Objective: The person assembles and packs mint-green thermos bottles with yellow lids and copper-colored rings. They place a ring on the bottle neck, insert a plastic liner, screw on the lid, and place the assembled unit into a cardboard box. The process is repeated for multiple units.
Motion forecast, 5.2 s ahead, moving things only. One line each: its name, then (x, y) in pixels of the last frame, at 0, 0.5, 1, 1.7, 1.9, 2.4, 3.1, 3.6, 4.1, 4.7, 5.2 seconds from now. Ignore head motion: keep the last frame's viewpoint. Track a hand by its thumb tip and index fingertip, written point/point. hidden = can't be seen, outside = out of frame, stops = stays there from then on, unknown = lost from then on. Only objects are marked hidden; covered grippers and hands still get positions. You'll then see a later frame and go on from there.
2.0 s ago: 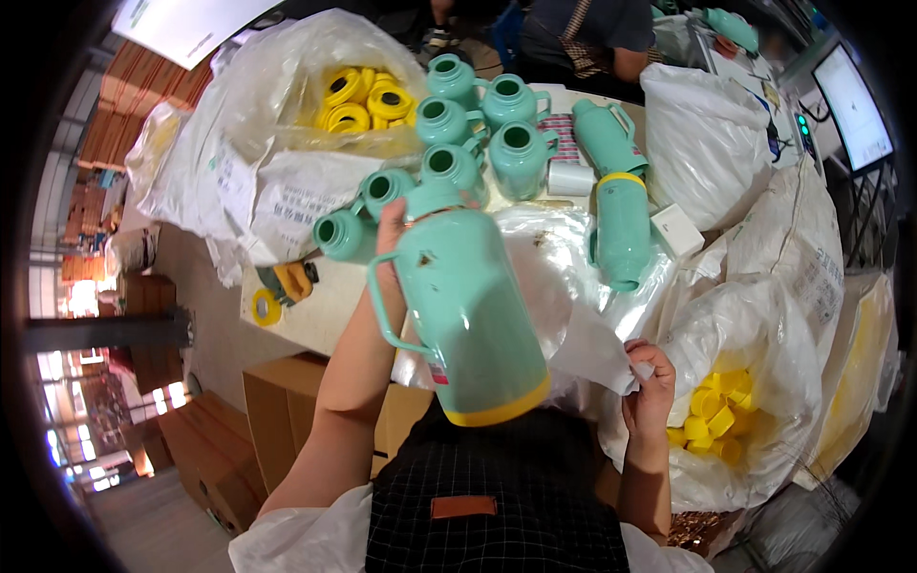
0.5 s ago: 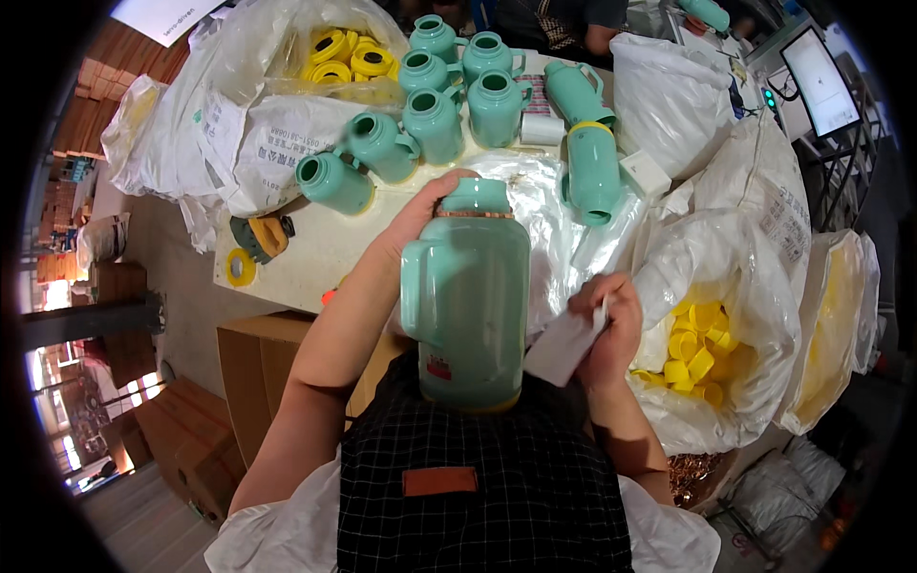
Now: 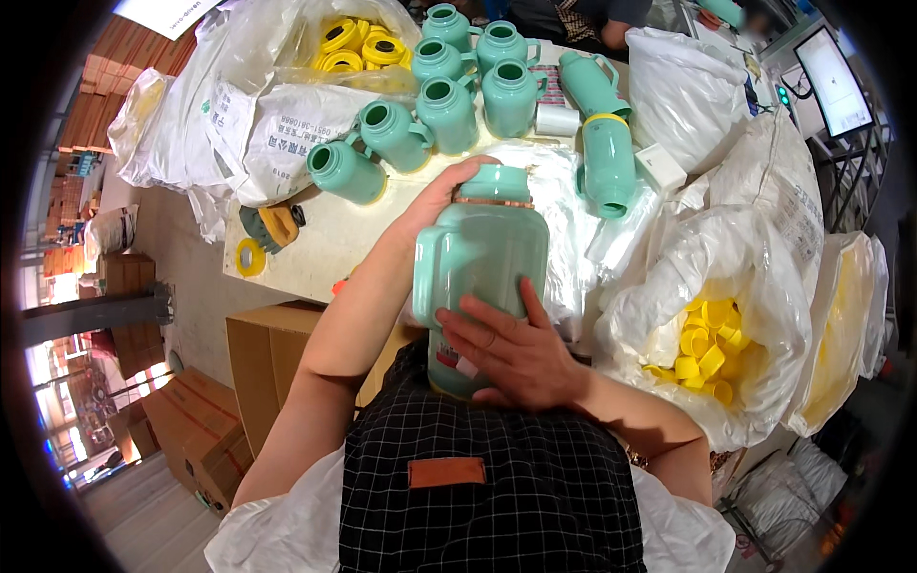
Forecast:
mint-green thermos with yellow base: (484, 279) (480, 287) (469, 268) (481, 274) (471, 263) (475, 272) (485, 338) (462, 420) (446, 453) (459, 416) (483, 412)
white wiping cloth: (468, 367) (490, 238) (475, 344) (480, 308) (482, 299) hidden hidden (533, 413) (554, 425) (476, 447) (580, 351)
left hand: (471, 156)/(502, 163) (463, 159)/(489, 167) (463, 159)/(483, 169) (469, 169)/(481, 176) (460, 168)/(473, 171) (464, 172)/(473, 175) (482, 301)/(483, 295) (444, 389)/(448, 373) (404, 440)/(416, 416) (438, 382)/(450, 369) (465, 373)/(476, 363)
right hand: (479, 381)/(451, 322) (475, 312)/(475, 242) (476, 367)/(468, 287) (478, 283)/(507, 209) (475, 311)/(490, 244) (526, 270)/(506, 252) (502, 338)/(496, 331) (555, 394)/(542, 406) (582, 422)/(572, 421) (479, 440)/(471, 435) (582, 355)/(588, 342)

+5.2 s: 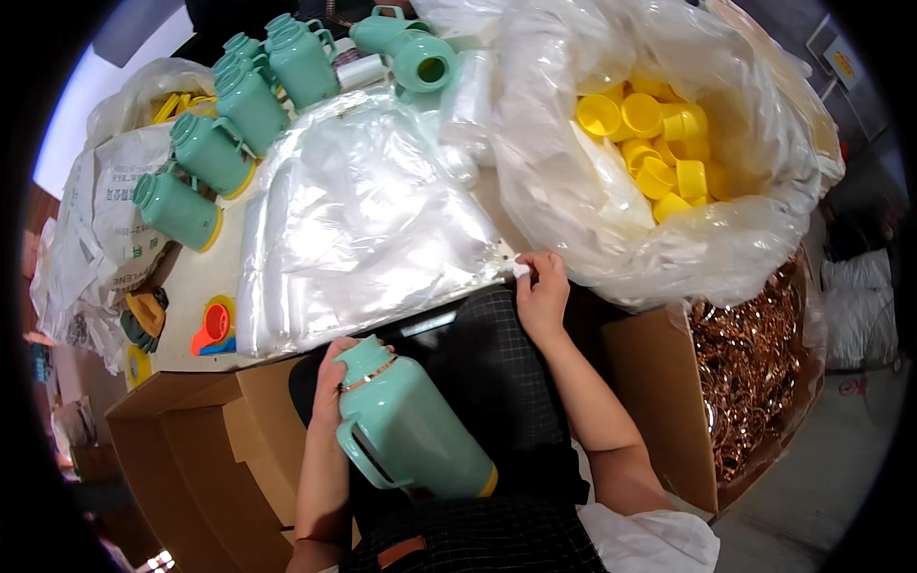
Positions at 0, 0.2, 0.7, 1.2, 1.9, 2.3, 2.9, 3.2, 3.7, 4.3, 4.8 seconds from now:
mint-green thermos with yellow base: (413, 427) (409, 421) (409, 431) (406, 435) (408, 455) (394, 449) (431, 429) (441, 386) (418, 367) (331, 340) (448, 439)
copper-colored ring: hidden hidden hidden (734, 344) (389, 330) (554, 250) hidden hidden hidden hidden hidden
yellow cup lid: hidden hidden hidden hidden hidden hidden hidden hidden (669, 166) (419, 430) hidden
left hand: (338, 361)/(361, 348) (338, 359)/(360, 345) (335, 353)/(365, 332) (337, 353)/(364, 334) (335, 362)/(374, 323) (351, 386)/(367, 340) (458, 474)/(461, 416) (395, 427)/(364, 396) (390, 391)/(387, 367) (326, 393)/(312, 369) (407, 358)/(407, 332)
right hand: (527, 273)/(521, 247) (513, 235)/(514, 215) (598, 277)/(595, 253) (732, 349)/(737, 346) (434, 329)/(420, 324) (605, 240)/(594, 228) (562, 341)/(512, 345) (488, 389)/(461, 335) (642, 176)/(646, 164) (446, 440)/(436, 377) (443, 382)/(425, 362)

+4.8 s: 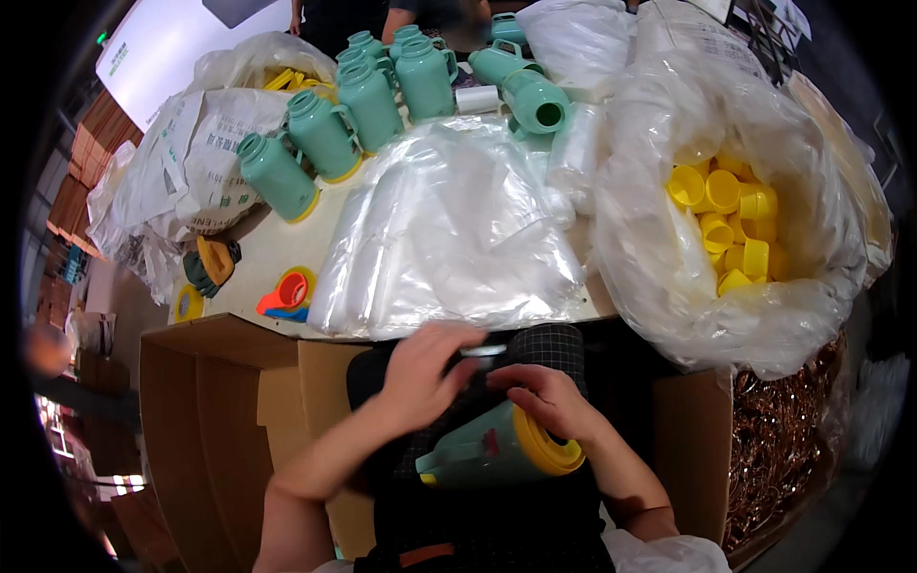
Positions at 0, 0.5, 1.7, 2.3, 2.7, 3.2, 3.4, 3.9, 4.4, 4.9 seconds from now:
mint-green thermos with yellow base: (502, 447) (495, 433) (474, 443) (432, 408) (260, 466) (307, 553) (287, 540) stops
mint-green thermos with yellow base: (277, 178) (277, 178) (277, 178) (277, 178) (277, 178) (277, 178) (277, 178) (277, 182) (442, 450) (448, 438)
yellow cup lid: hidden hidden (402, 478) (318, 521) (281, 536) (284, 558) stops
clear plastic bag: hidden (446, 255) (469, 277) (425, 388) (240, 442) (294, 547) (230, 499) (230, 499) hidden hidden
left hand: (486, 365)/(492, 342) (423, 333)/(418, 320) (466, 351)/(474, 335) (419, 448)/(396, 418) (258, 499)/(239, 475) (320, 526)/(316, 514) (222, 340)/(208, 319) (276, 161)/(263, 164) (395, 383)/(379, 376) (431, 372)/(437, 346)
right hand: (509, 395)/(495, 376) (509, 387)/(494, 377) (552, 333)/(565, 329) (495, 455)/(497, 432) (379, 536)/(346, 506) (420, 474)/(409, 458) (436, 437)/(428, 424) (432, 433)/(424, 418) (490, 452)/(488, 417) (772, 394)/(772, 396)

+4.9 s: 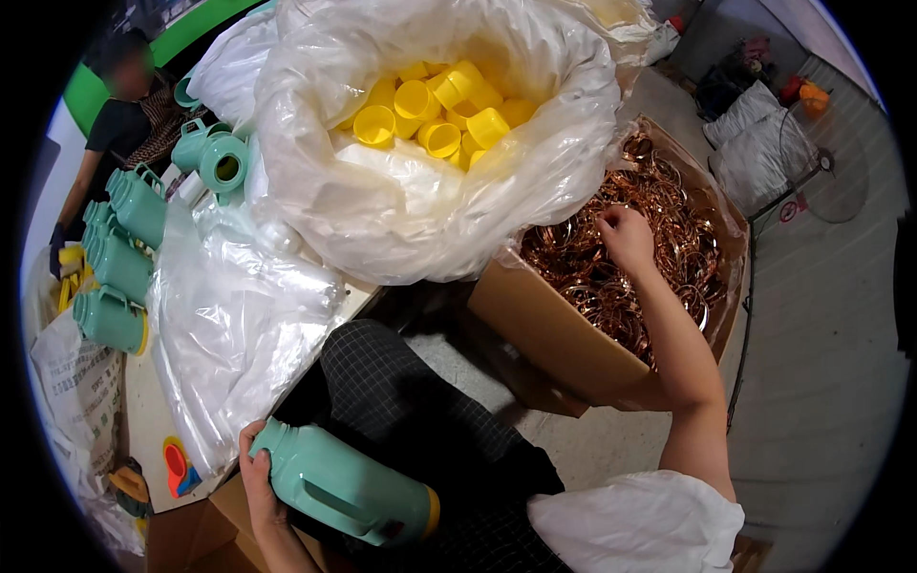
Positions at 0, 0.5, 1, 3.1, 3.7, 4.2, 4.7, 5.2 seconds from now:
mint-green thermos with yellow base: (344, 484) (351, 483) (338, 490) (257, 439) (326, 463) (333, 464) (319, 457) (315, 454)
copper-colored ring: (590, 225) (623, 214) (312, 452) (338, 470) hidden hidden hidden hidden
yellow cup lid: hidden hidden hidden (328, 143) (368, 532) (323, 531) (316, 524) (312, 523)
clear plastic bag: hidden hidden hidden hidden hidden (238, 333) (234, 344) (239, 354)
left hand: (262, 450)/(266, 423) (259, 451)/(266, 425) (270, 454)/(261, 418) (273, 489)/(245, 469) (302, 512)/(285, 491) (247, 393)/(227, 373) (242, 366)/(229, 360) (242, 386)/(236, 387)
right hand: (600, 221)/(604, 223) (621, 206)/(619, 214) (299, 405)/(298, 414) (374, 138)/(398, 115) (387, 449)/(356, 412) (362, 434)/(315, 401) (341, 426)/(312, 396) (295, 389)/(298, 381)

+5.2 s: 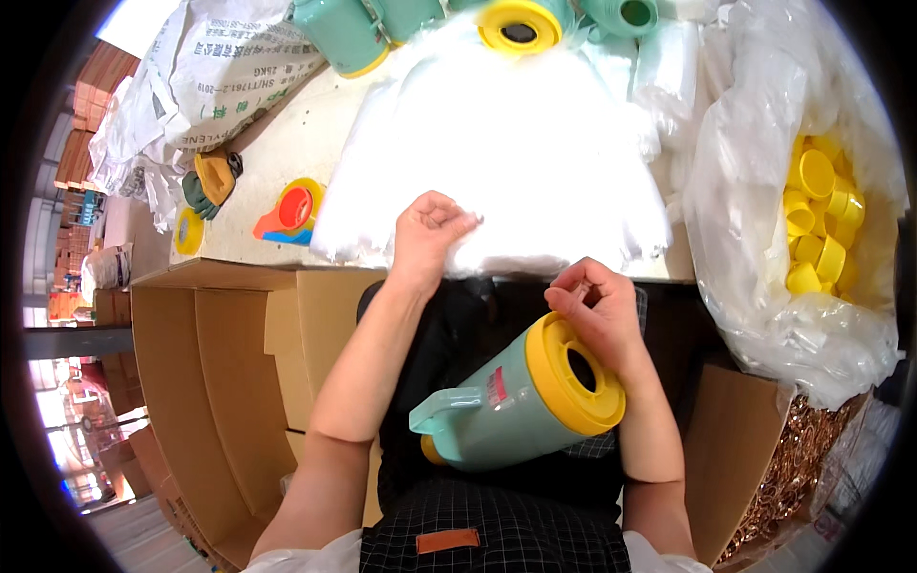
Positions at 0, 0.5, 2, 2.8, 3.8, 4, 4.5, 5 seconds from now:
mint-green thermos with yellow base: (519, 397) (514, 409) (295, 478) hidden hidden hidden hidden (286, 473)
mint-green thermos with yellow base: hidden hidden outside outside (466, 429) (483, 426) (512, 436) (467, 466)
copper-colored ring: hidden hidden hidden hidden hidden (787, 448) (777, 386) (518, 350)
yellow cup lid: (433, 448) (428, 471) (268, 499) hidden hidden hidden hidden (265, 502)
clear plastic bag: (509, 193) (551, 186) (305, 458) hidden hidden hidden hidden (292, 459)
left hand: (472, 221)/(464, 216) (524, 300)/(523, 288) (302, 476)/(300, 455) outside (409, 322)/(450, 291) (435, 317)/(459, 291) (472, 314)/(497, 284) (499, 328)/(506, 298)
right hand: (549, 300)/(556, 291) (606, 289)/(617, 290) (458, 420)/(450, 383) (506, 264)/(515, 236) (793, 458)/(792, 458) (791, 449)/(794, 449) (768, 393)/(769, 389) (546, 372)/(565, 352)

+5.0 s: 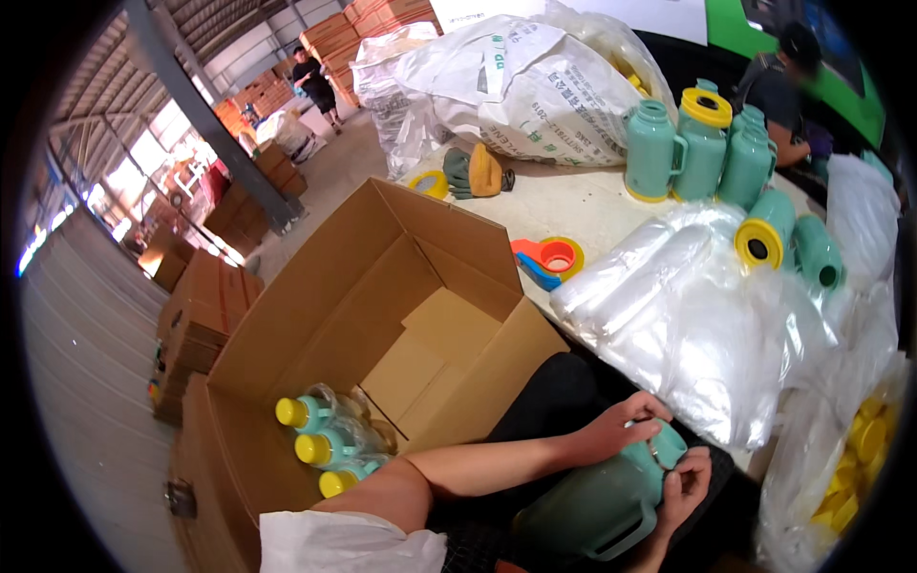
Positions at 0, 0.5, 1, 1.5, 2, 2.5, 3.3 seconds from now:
mint-green thermos with yellow base: (599, 501) (590, 503) (616, 504) (633, 507) (630, 463) (631, 474) (629, 490)
copper-colored ring: (655, 454) (638, 461) (624, 489) (626, 489) (573, 489) hidden hidden
left hand: (656, 433)/(666, 419) (632, 460)/(639, 424) (620, 451)/(638, 436) (641, 428)/(650, 426) (595, 458)/(611, 452) (571, 482)/(599, 446) (549, 469)/(589, 458)
right hand: (669, 473)/(678, 472) (661, 474)/(673, 463) (661, 477)/(666, 463) (674, 467)/(684, 436) (703, 544)/(743, 523) unknown

